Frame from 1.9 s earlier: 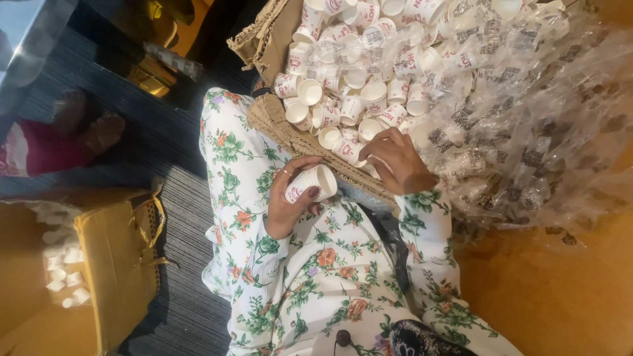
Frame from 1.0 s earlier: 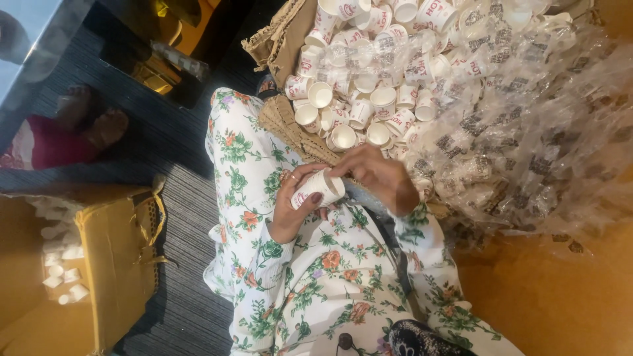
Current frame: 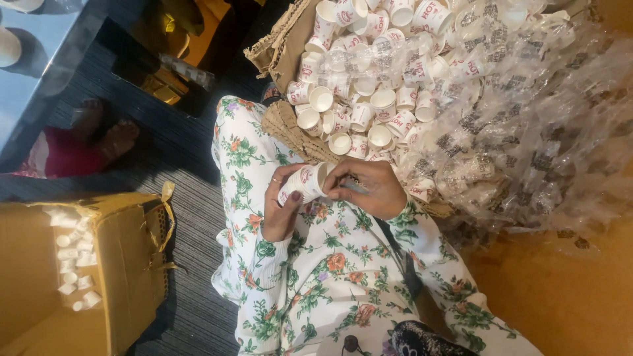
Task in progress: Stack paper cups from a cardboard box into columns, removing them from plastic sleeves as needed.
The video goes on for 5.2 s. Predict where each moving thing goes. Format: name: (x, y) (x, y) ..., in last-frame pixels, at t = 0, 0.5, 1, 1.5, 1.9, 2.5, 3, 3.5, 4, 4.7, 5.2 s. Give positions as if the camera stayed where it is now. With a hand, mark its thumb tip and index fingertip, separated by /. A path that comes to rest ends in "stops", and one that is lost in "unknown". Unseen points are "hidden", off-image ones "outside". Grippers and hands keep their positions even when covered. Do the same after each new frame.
white paper cup with red print: (320, 99) (320, 99) (320, 99) (319, 101) (300, 172) hidden hidden hidden hidden hidden hidden
left hand: (299, 192)/(302, 168) (300, 200)/(306, 172) (298, 192)/(300, 168) (295, 196)/(300, 171) (292, 190)/(295, 169) (290, 192)/(298, 170) (285, 191)/(294, 173) (295, 189)/(303, 171) (300, 186)/(307, 169) (294, 187)/(301, 169) (290, 192)/(301, 171)
right hand: (332, 197)/(330, 186) (341, 132)/(325, 124) (333, 169)/(327, 162) (328, 129)/(322, 119) (318, 170)/(307, 149) (317, 134)/(311, 127) (312, 187)/(308, 185) (302, 116)/(297, 93) (339, 178)/(335, 169) (366, 125)/(365, 116) (336, 134)/(325, 122)

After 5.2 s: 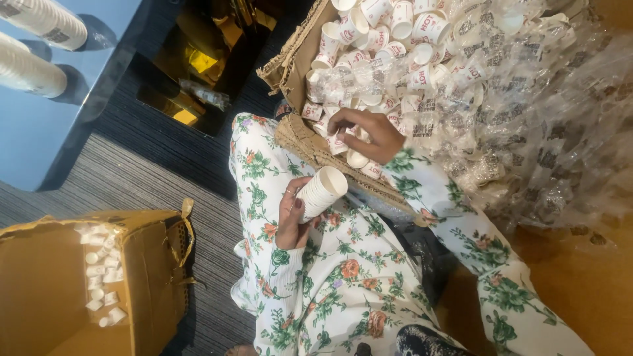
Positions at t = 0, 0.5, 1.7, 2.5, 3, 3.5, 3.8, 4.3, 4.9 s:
stack of white paper cups: (321, 192) (318, 191) (317, 192) (324, 195) (326, 195) (321, 194) (324, 187) (319, 178) (317, 181)
right hand: (341, 145)/(330, 135) (347, 138)/(338, 126) (372, 153)/(376, 140) (354, 158)/(349, 149) (356, 161)/(361, 154) (350, 187)/(344, 175) (368, 148)/(358, 133) (369, 176)/(357, 163) (373, 177)/(365, 168)

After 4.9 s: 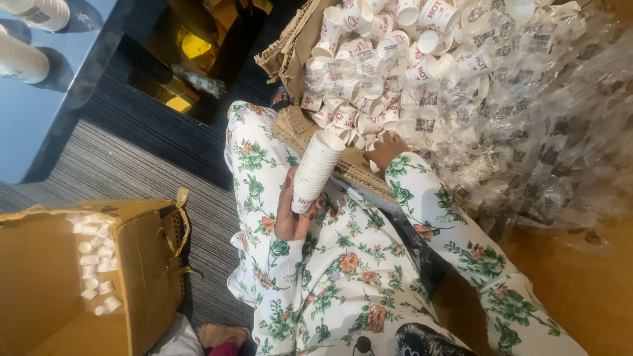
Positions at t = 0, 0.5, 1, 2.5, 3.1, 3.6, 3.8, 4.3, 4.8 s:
stack of white paper cups: (316, 170) (329, 172) (339, 180) (415, 148) (404, 165) (391, 145) (402, 144) (380, 149) (384, 134)
clear printed plastic sleeve: hidden hidden (356, 72) (367, 104) (366, 114) (385, 123) (403, 147) (383, 154) (385, 132)
left hand: (292, 180)/(306, 167) (298, 180)/(311, 167) (289, 148)/(309, 152) (361, 120)/(367, 93) (362, 143)/(379, 116) (377, 173)/(387, 157) (398, 206)/(415, 196) (392, 190)/(391, 155) (369, 181)/(388, 155)
right hand: (374, 167)/(365, 157) (359, 157)/(353, 147) (374, 190)/(373, 182) (449, 165)/(421, 123) (403, 197)/(407, 126) (396, 161)/(417, 143) (429, 146)/(439, 143) (408, 163)/(413, 161) (387, 181)/(402, 175)

